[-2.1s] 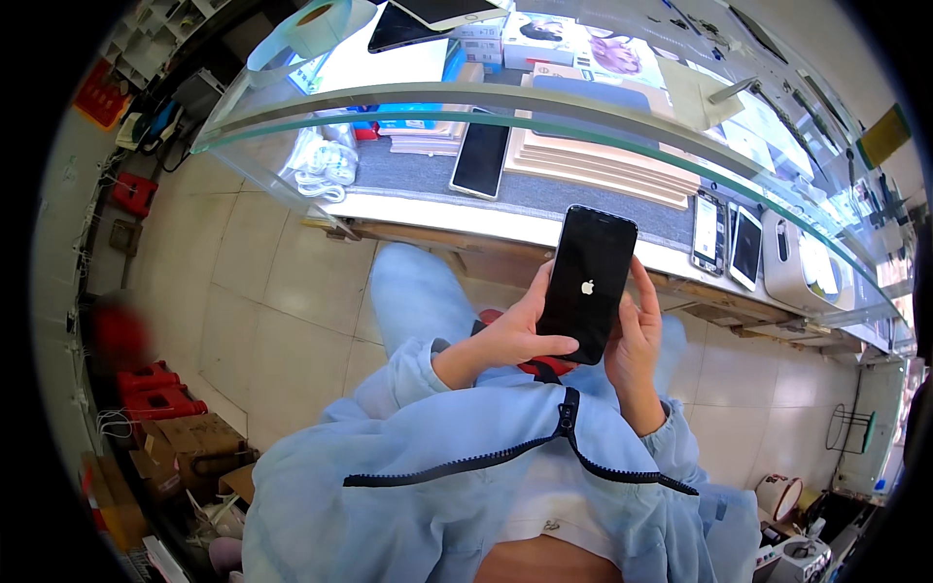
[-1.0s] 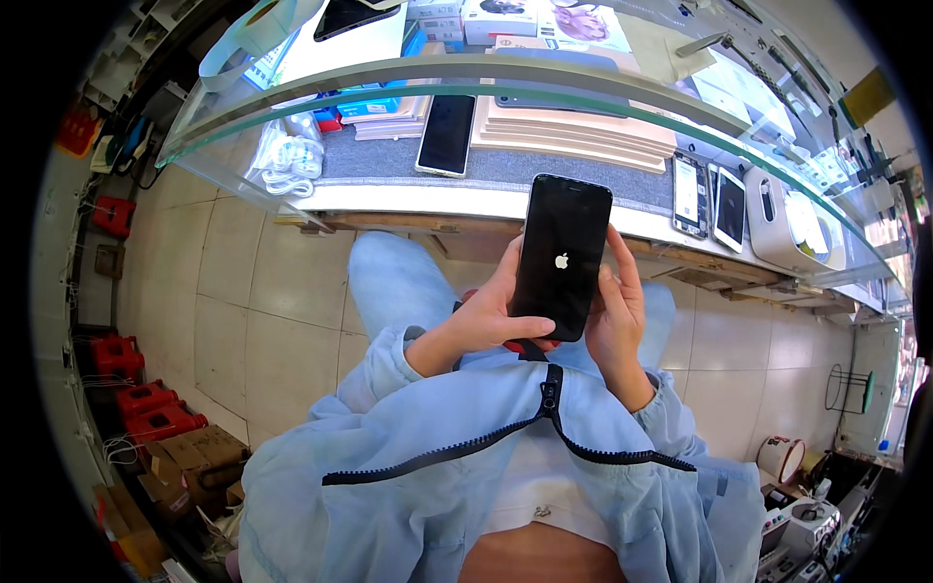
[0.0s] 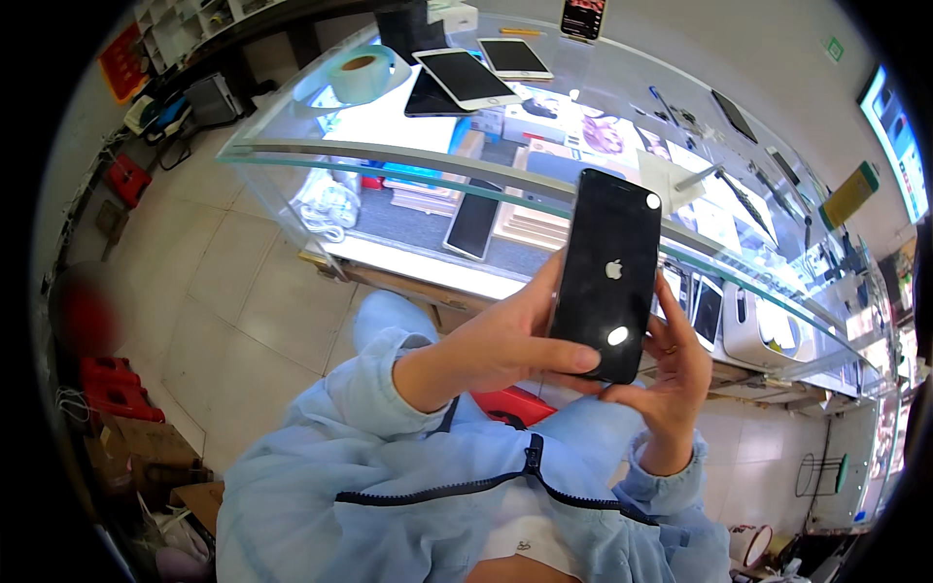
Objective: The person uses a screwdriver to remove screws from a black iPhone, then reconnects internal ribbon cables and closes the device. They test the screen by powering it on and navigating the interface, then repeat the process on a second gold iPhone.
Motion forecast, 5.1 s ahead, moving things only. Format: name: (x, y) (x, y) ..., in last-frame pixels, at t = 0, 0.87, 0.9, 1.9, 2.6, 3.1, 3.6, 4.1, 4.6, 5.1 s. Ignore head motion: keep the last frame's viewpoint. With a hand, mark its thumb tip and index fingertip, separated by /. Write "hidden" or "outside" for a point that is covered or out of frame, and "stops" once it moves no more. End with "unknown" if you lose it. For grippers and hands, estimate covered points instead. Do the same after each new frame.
black iPhone: (608, 274) (576, 147) stops
detached iPhone screen assembly: (466, 79) (466, 79) (466, 79) (443, 36) (586, 52) (686, 107) (702, 117) (705, 101) stops
opened gold iPhone body: (674, 284) (674, 284) (674, 284) (665, 292) (705, 392) (730, 252) (667, 216) (669, 236) stops
left hand: (597, 357)/(599, 248) (523, 322)/(564, 257) (518, 314)/(559, 242) (429, 11)/(414, 20) outside (690, 43)/(668, 43) (713, 70)/(691, 74) (700, 101)/(690, 97) (666, 126)/(661, 126) (655, 135)/(653, 135)
right hand: (593, 401)/(659, 286) (591, 209)/(612, 180) (591, 209)/(610, 179) (641, 313)/(655, 312) (742, 440)/(734, 397) (733, 306)/(757, 278) (640, 253)/(699, 224) (728, 124)/(723, 103) (733, 127)/(733, 107) (723, 135)/(722, 108)

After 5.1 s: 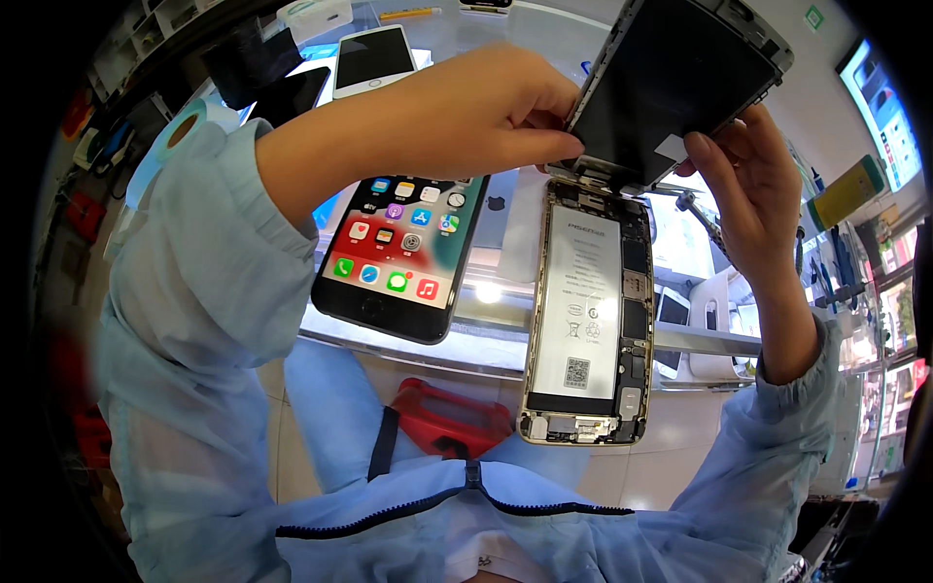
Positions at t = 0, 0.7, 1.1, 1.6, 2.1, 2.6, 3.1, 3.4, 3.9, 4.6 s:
detached iPhone screen assembly: (674, 87) (680, 101) stops
right hand: (689, 148)/(690, 100) (693, 165)/(698, 115) (662, 228)/(677, 204) (660, 224)/(662, 216) (659, 224)/(661, 211) (659, 230)/(659, 219) (664, 232)/(643, 221) (667, 237)/(642, 228) (664, 244)/(639, 230) (666, 249)/(635, 236)

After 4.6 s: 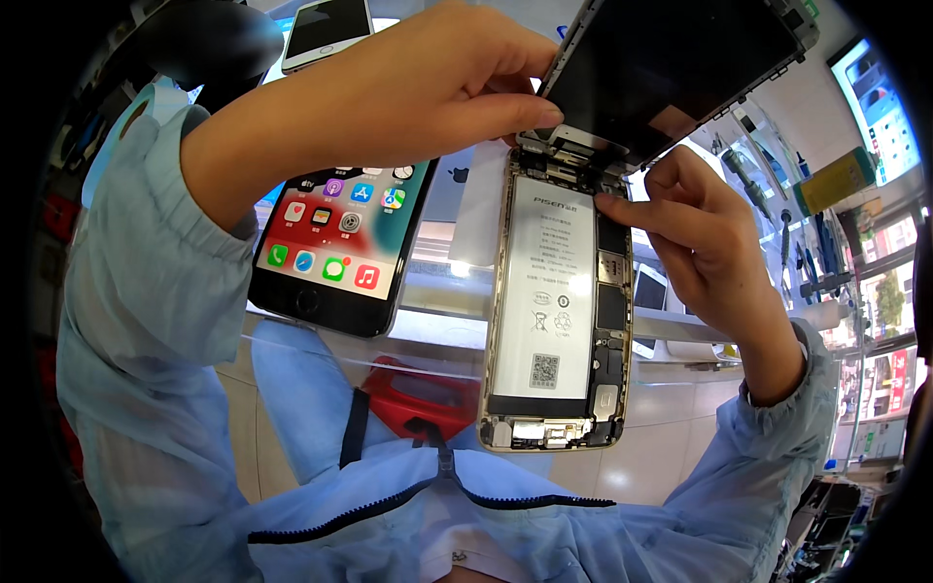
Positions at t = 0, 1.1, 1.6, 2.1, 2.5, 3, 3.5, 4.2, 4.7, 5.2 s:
right hand: (648, 225)/(614, 210) (649, 220)/(623, 205) (652, 222)/(625, 210) (650, 227)/(626, 211) (620, 213)/(625, 201) (629, 224)/(626, 205) (623, 253)/(623, 212) (625, 246)/(621, 210) (616, 219)/(623, 201) (621, 213)/(626, 195)

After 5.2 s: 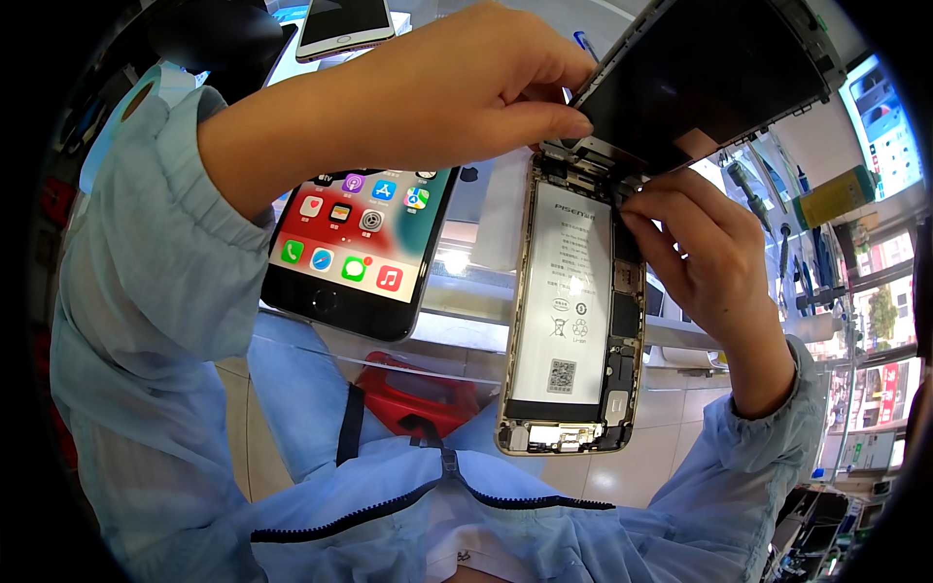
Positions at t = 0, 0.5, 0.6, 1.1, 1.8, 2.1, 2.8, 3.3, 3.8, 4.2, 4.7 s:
right hand: (633, 223)/(640, 206) (640, 251)/(639, 224) (640, 259)/(641, 227) (640, 256)/(635, 227) (636, 250)/(638, 226) (638, 251)/(633, 222) (637, 249)/(639, 231) (643, 251)/(647, 238) (664, 237)/(665, 225) (652, 236)/(658, 218) (650, 224)/(652, 211)

